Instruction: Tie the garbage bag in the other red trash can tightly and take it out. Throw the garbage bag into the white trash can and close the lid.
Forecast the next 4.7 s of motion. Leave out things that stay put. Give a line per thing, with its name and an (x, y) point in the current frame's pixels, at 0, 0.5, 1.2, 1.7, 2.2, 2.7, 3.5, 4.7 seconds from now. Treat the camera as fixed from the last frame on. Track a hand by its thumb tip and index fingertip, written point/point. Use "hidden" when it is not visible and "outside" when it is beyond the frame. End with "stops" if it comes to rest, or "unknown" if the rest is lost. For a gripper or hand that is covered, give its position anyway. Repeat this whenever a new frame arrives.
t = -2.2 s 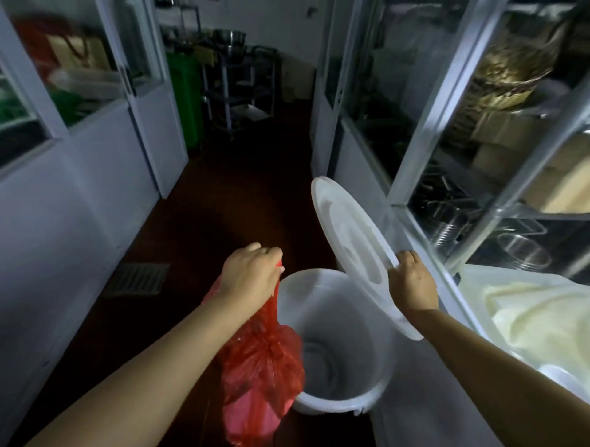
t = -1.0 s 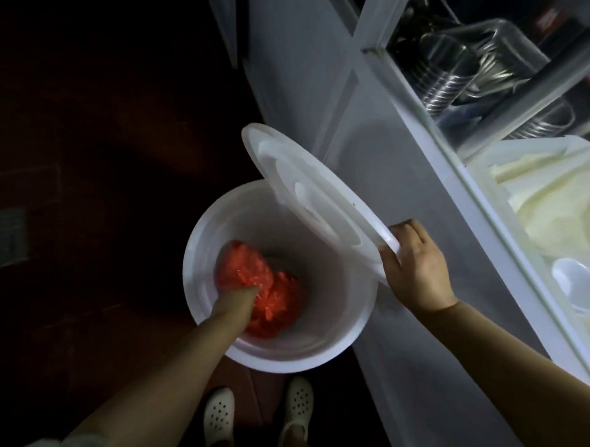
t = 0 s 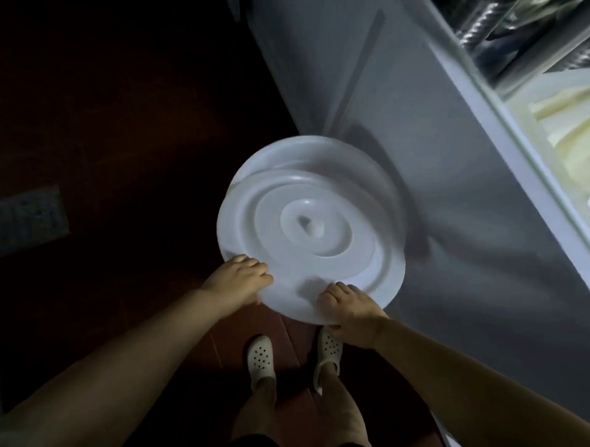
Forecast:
white round trash can lid: (311, 241) (312, 220) (317, 227) (317, 227) hidden hidden hidden hidden
left hand: (248, 314)/(258, 292) (253, 293)/(259, 285) (331, 282)/(340, 277) outside outside unknown
right hand: (336, 336)/(328, 307) (328, 324)/(321, 298) (396, 316)/(385, 295) outside outside unknown

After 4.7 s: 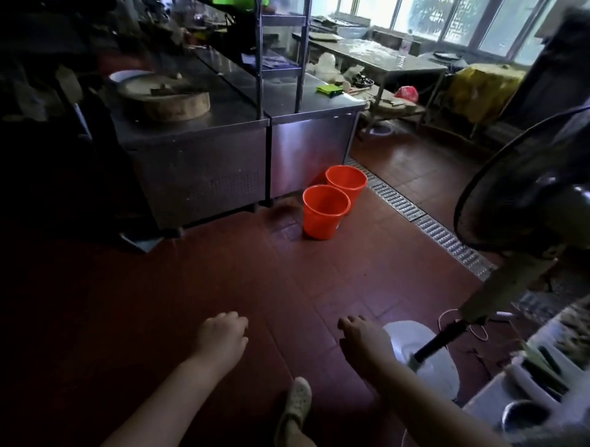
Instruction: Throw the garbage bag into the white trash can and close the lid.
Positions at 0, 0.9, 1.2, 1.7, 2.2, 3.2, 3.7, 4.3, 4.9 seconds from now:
red bucket with wire handle: (346, 182) (346, 182) (346, 182) (346, 182) (346, 182) (346, 182) (346, 182) (350, 173) (361, 121)
left hand: (250, 332)/(248, 324) (309, 157)/(307, 158) (336, 143)/(335, 144) (376, 134)/(375, 135) (381, 123)/(379, 124) (370, 135)/(370, 137) (360, 172)/(357, 175) (364, 172)/(363, 175) (384, 119)/(382, 121)
right hand: (341, 333)/(338, 322) (359, 163)/(357, 165) (377, 151)/(376, 154) (416, 138)/(415, 140) (414, 118)/(413, 120) (373, 122)/(371, 126) (358, 157)/(354, 158) (362, 158)/(359, 158) (378, 109)/(377, 105)

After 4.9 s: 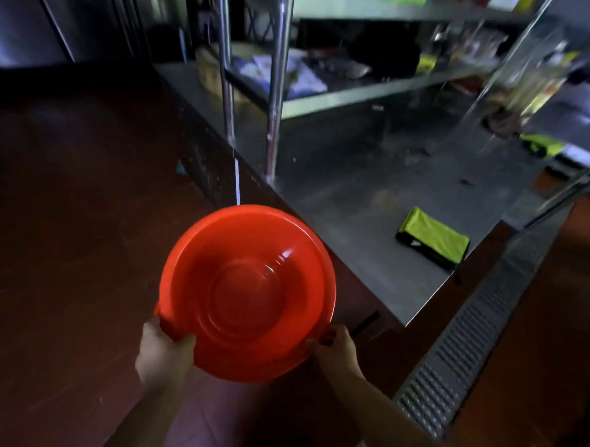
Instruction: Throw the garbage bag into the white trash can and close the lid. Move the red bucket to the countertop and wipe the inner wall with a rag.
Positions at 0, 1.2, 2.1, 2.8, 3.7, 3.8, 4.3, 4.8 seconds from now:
red bucket with wire handle: (248, 292) (354, 166) (358, 171) (394, 186) (387, 177) (385, 175) (380, 185) (401, 185)
yellow rag with black trim: (433, 238) (433, 238) (444, 225) (361, 241) (349, 204) (348, 200) (350, 234) (357, 208)
left hand: (190, 336)/(163, 321) (343, 208)/(320, 195) (345, 206)/(328, 188) (349, 224)/(341, 192) (334, 218)/(332, 214) (330, 219)/(326, 209) (334, 242)/(331, 234) (336, 218)/(335, 213)
right hand: (306, 342)/(321, 334) (436, 207)/(438, 202) (460, 227)/(468, 222) (360, 248)/(360, 228) (339, 198)/(339, 186) (338, 195)/(338, 183) (344, 241)/(339, 223) (348, 205)/(347, 191)

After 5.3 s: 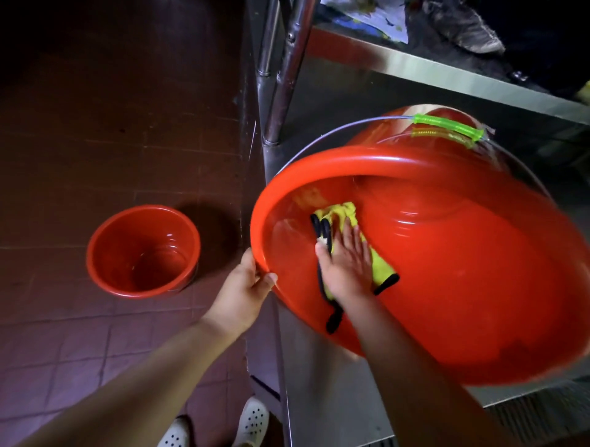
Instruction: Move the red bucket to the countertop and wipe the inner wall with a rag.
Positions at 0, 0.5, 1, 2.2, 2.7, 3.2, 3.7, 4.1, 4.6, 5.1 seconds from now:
red bucket with wire handle: (424, 244) (405, 233) (396, 230) (399, 243) (395, 242) (396, 243) (391, 238) (392, 234) (383, 220) (393, 233)
yellow rag with black trim: (347, 251) (333, 251) (338, 239) (301, 279) (353, 233) (303, 279) (354, 234) (326, 253) (323, 249) (333, 242)
left hand: (274, 273)/(276, 249) (254, 249)/(253, 236) (253, 265)/(248, 245) (251, 276)/(246, 248) (247, 246)/(235, 239) (249, 282)/(251, 255) (247, 256)/(249, 238) (245, 279)/(245, 253) (235, 270)/(231, 247) (255, 290)/(255, 265)
right hand: (319, 244)/(336, 223) (309, 241)/(327, 220) (309, 228)/(326, 208) (270, 284)/(291, 250) (329, 223)/(344, 203) (270, 284)/(290, 254) (332, 223)/(346, 206) (296, 245)/(314, 220) (300, 238)/(314, 214) (305, 224)/(323, 203)

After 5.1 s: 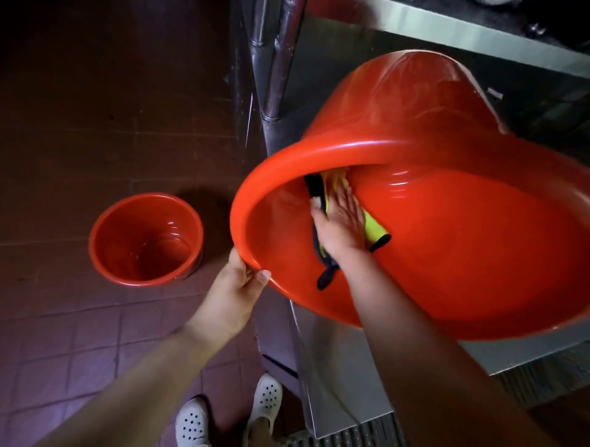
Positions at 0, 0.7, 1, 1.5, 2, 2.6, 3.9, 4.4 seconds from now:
red bucket with wire handle: (410, 205) (408, 211) (405, 208) (412, 222) (410, 221) (413, 225) (406, 211) (402, 209)
yellow rag with black trim: (343, 219) (345, 217) (350, 207) (307, 258) (355, 214) (316, 258) (364, 215) (318, 242)
left hand: (268, 271)/(266, 246) (250, 231)/(245, 215) (255, 266)/(257, 239) (256, 262)/(255, 235) (248, 270)/(246, 250) (252, 262)/(244, 248) (252, 216)/(243, 209) (236, 245)/(240, 236)
right hand: (314, 201)/(331, 179) (320, 206)/(338, 181) (323, 197)/(339, 177) (280, 255)/(303, 223) (330, 207)/(344, 183) (288, 257)/(308, 224) (338, 208)/(349, 184) (285, 236)/(305, 207)

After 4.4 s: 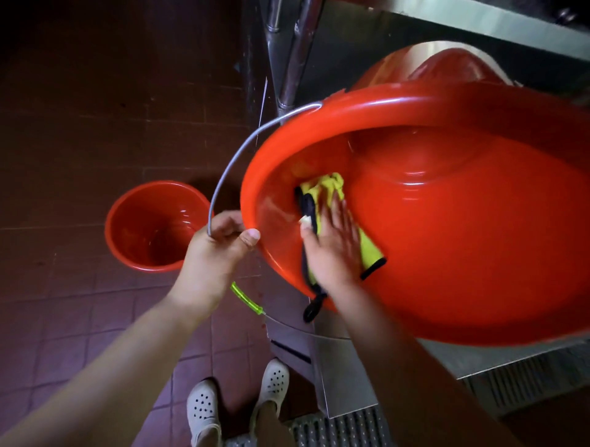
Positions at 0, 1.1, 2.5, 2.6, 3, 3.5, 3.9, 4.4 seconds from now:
red bucket with wire handle: (424, 197) (435, 208) (446, 228) (449, 228) (434, 223) (437, 235) (444, 236) (445, 241)
yellow rag with black trim: (334, 230) (319, 245) (363, 235) (380, 223) (363, 226) (353, 247) (381, 226) (338, 278)
left hand: (258, 230)/(262, 221) (261, 240)/(258, 229) (286, 248)/(259, 234) (292, 241)/(263, 221) (289, 254)/(276, 232) (283, 242)/(267, 223) (293, 265)/(276, 218) (293, 281)/(294, 282)
right hand: (302, 223)/(322, 196) (287, 238)/(310, 209) (341, 227)/(353, 197) (355, 212)/(367, 184) (337, 214)/(352, 189) (328, 241)/(341, 211) (358, 215)/(371, 188) (307, 284)/(323, 246)

